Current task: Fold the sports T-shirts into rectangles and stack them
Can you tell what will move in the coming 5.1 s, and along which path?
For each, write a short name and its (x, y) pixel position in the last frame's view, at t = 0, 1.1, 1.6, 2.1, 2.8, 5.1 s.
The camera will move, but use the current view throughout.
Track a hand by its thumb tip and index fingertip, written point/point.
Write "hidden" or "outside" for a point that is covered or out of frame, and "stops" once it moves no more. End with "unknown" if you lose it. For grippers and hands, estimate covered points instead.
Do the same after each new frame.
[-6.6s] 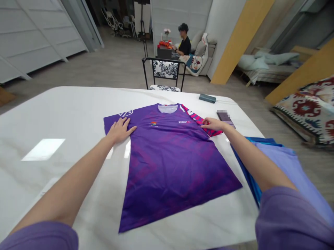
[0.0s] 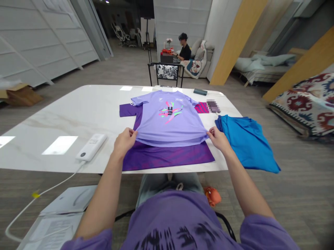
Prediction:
lavender T-shirt with colorful print: (170, 118) (168, 135) (162, 129) (166, 130) stops
left hand: (137, 132)/(134, 135) (135, 104)/(130, 106) (136, 107)/(132, 108) unknown
right hand: (207, 133)/(209, 134) (197, 105)/(199, 105) (227, 108)/(231, 105) (258, 148)/(259, 151) (266, 112)/(265, 111) unknown

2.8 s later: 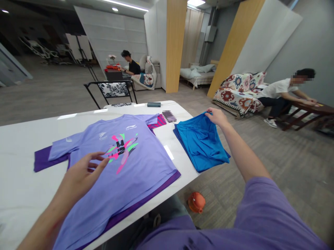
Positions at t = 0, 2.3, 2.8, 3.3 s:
blue PEAK T-shirt: (202, 142) hidden hidden (132, 177)

